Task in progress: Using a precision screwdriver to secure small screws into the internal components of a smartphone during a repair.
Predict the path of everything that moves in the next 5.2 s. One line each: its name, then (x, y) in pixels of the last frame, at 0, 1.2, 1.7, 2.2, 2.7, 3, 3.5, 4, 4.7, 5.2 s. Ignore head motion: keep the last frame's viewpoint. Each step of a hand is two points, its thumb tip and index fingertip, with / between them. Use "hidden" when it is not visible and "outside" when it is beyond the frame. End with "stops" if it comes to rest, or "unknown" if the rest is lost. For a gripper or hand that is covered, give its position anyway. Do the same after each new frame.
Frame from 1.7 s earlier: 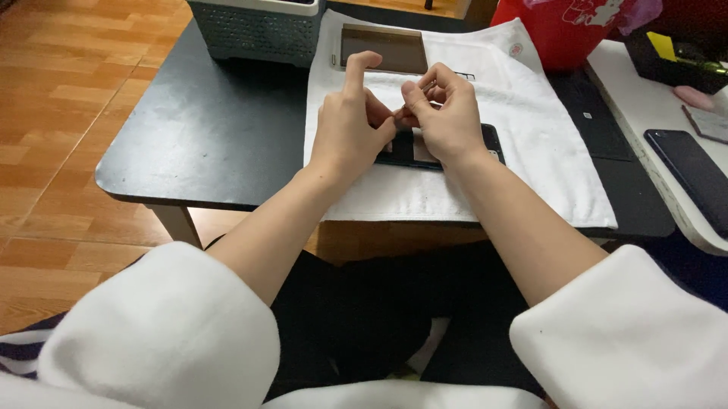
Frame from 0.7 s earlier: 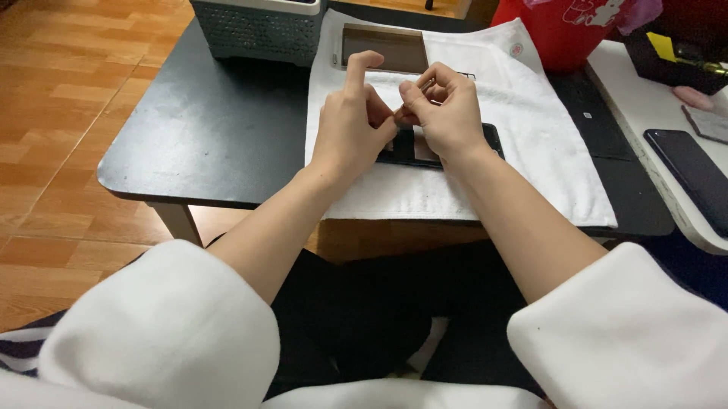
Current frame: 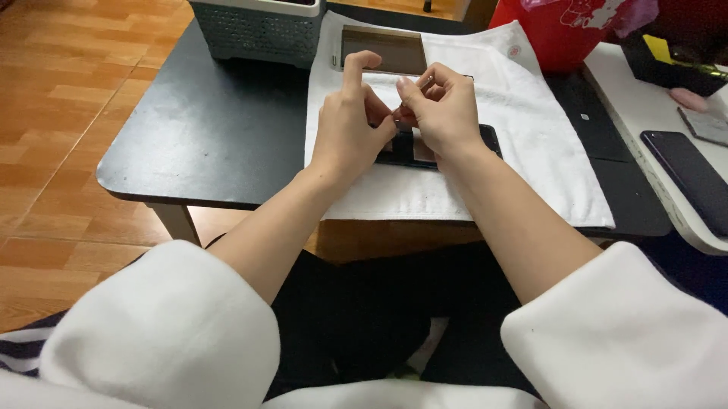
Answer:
small metal precision screwdriver: (417, 95) (398, 134) (394, 134) (394, 134) (391, 135) (390, 132) (387, 125) (384, 119) hidden hidden
left hand: (388, 123)/(381, 66) (350, 135)/(367, 107) (351, 133)/(369, 108) (352, 136)/(369, 110) (385, 166)/(390, 116) (394, 151)/(394, 109) (400, 168)/(395, 89) (393, 149)/(387, 67) (402, 154)/(402, 101) (383, 164)/(403, 95)
right hand: (396, 78)/(410, 98) (381, 133)/(393, 140) (380, 136)/(390, 143) (382, 136)/(393, 143) (380, 132)/(398, 148) (382, 125)/(408, 154) (370, 136)/(389, 139) (387, 133)/(385, 126) (387, 134)/(406, 145) (404, 142)/(398, 145)

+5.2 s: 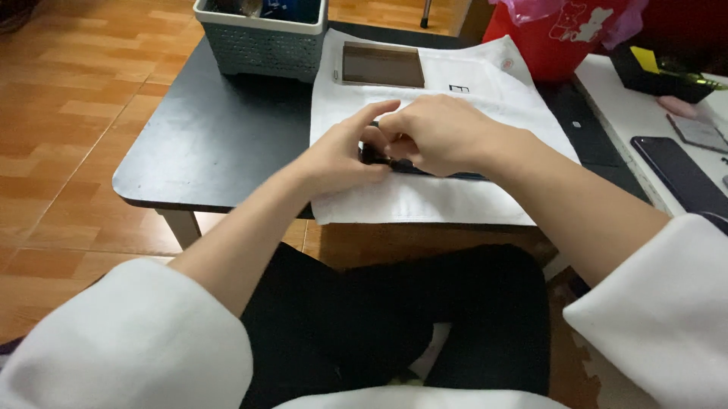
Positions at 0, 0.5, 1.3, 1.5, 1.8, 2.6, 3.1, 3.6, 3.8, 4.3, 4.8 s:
small metal precision screwdriver: hidden (434, 129) (454, 124) (454, 125) (454, 125) (453, 124) (454, 124) (455, 124) (455, 125) (451, 124) (450, 120)
left hand: (384, 172)/(403, 106) (348, 103)/(350, 70) (342, 100)/(350, 69) (345, 105)/(350, 59) (343, 103)/(345, 60) (348, 87)/(355, 57) (344, 90)/(351, 69) (342, 98)/(346, 62) (346, 98)/(348, 56) (397, 99)/(400, 99) (397, 129)/(409, 122)
right hand: (405, 151)/(399, 153) (424, 128)/(437, 140) (442, 119)/(452, 136) (442, 119)/(452, 136) (442, 118)/(451, 134) (443, 117)/(451, 133) (443, 117)/(448, 132) (444, 118)/(451, 133) (443, 118)/(451, 133) (441, 122)/(450, 130) (440, 128)/(440, 118)

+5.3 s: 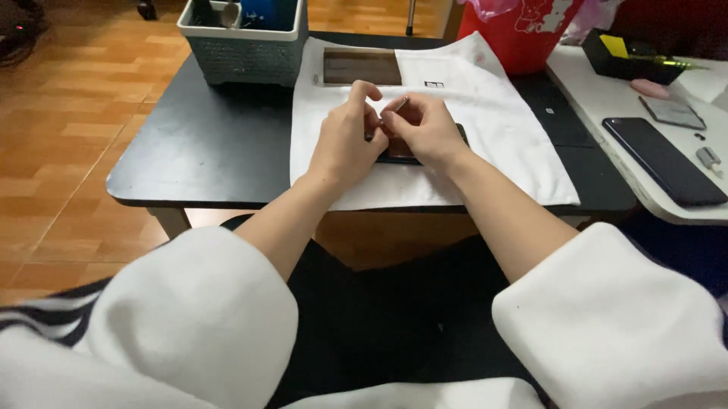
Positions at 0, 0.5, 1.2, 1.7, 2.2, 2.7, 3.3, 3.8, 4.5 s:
left hand: (377, 133)/(378, 100) (375, 131)/(373, 106) (368, 126)/(374, 104) (368, 124)/(374, 105) (372, 126)/(376, 103) (370, 120)/(375, 99) (380, 122)/(378, 99) (381, 121)/(377, 98) (378, 126)/(375, 98)
right hand: (378, 116)/(380, 112) (377, 114)/(379, 119) (381, 105)/(383, 116) (380, 108)/(382, 119) (385, 108)/(384, 116) (387, 101)/(385, 111) stops

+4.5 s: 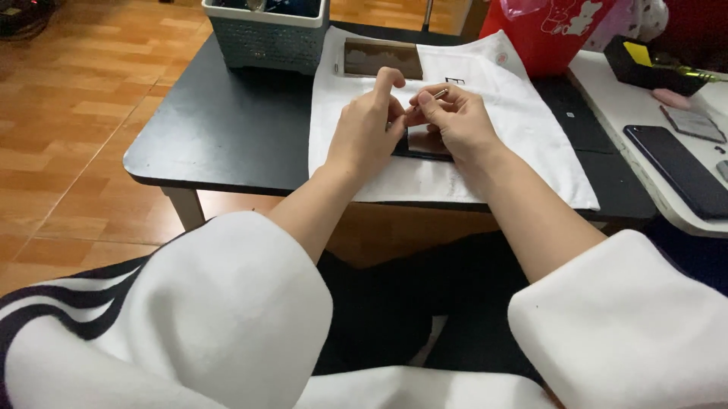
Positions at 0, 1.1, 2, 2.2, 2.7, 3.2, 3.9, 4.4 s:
small metal precision screwdriver: (428, 101) (421, 103) (422, 105) (423, 106) (429, 96) (421, 96) stops
left hand: (400, 119)/(401, 90) (398, 121)/(399, 91) (398, 125)/(400, 92) (400, 123)/(400, 92) (361, 120)/(370, 101) (350, 116)/(361, 93) stops
right hand: (417, 92)/(412, 104) (410, 94)/(406, 108) (409, 96)/(413, 113) (411, 98)/(413, 112) (413, 90)/(414, 101) (405, 96)/(407, 101) (397, 101)/(399, 105) (402, 103)/(411, 109)

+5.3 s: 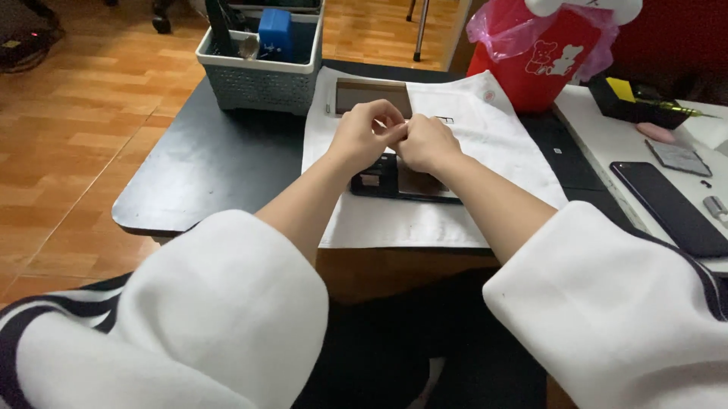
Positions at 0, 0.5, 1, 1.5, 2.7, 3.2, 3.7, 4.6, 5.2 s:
small metal precision screwdriver: (405, 125) (402, 131) (399, 131) (402, 127) hidden hidden hidden hidden (420, 137)
left hand: (406, 127)/(405, 122) (394, 129)/(399, 127) (402, 133)/(404, 113) (408, 132)/(401, 129) (337, 140)/(348, 109) (327, 140)/(336, 112) (325, 136)/(334, 116) (334, 119)/(340, 106) (346, 108)/(347, 104)
right hand: (397, 136)/(404, 146) (395, 149)/(394, 138) (399, 145)/(397, 139) (397, 150)/(400, 147) (388, 144)/(391, 149) (380, 135)/(409, 155) (392, 151)/(399, 148) (390, 144)/(402, 152) (406, 149)/(407, 143)

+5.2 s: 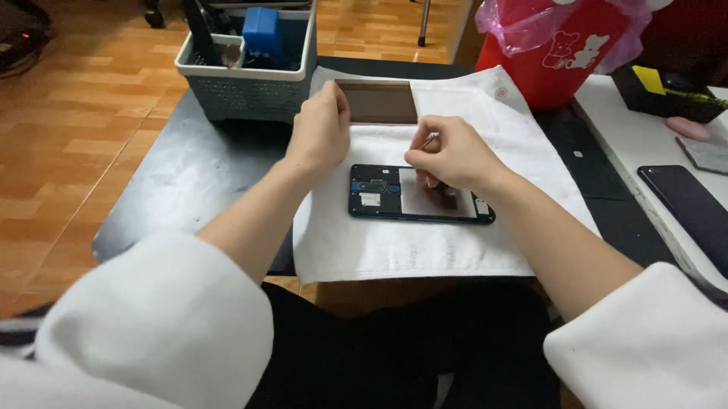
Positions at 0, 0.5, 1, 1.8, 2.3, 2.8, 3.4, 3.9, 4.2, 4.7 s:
small metal precision screwdriver: (425, 148) (418, 142) (412, 138) (403, 150) (414, 146) (424, 144) (491, 151) (405, 185) stops
left hand: (343, 116)/(345, 111) (370, 144)/(372, 137) (386, 174)/(381, 170) (398, 180)/(380, 174) (406, 177)/(390, 171) (412, 165)/(397, 162) (340, 156)/(353, 144) (340, 164)/(359, 151) (338, 164)/(360, 152) (348, 162)/(366, 144)
right hand: (410, 162)/(411, 154) (404, 126)/(403, 142) (403, 121)/(402, 138) (388, 145)/(390, 154) (389, 145)/(397, 160) (408, 132)/(410, 149) (475, 144)/(476, 161) (390, 179)/(397, 192) (389, 184)/(396, 196) (386, 184)/(400, 198)

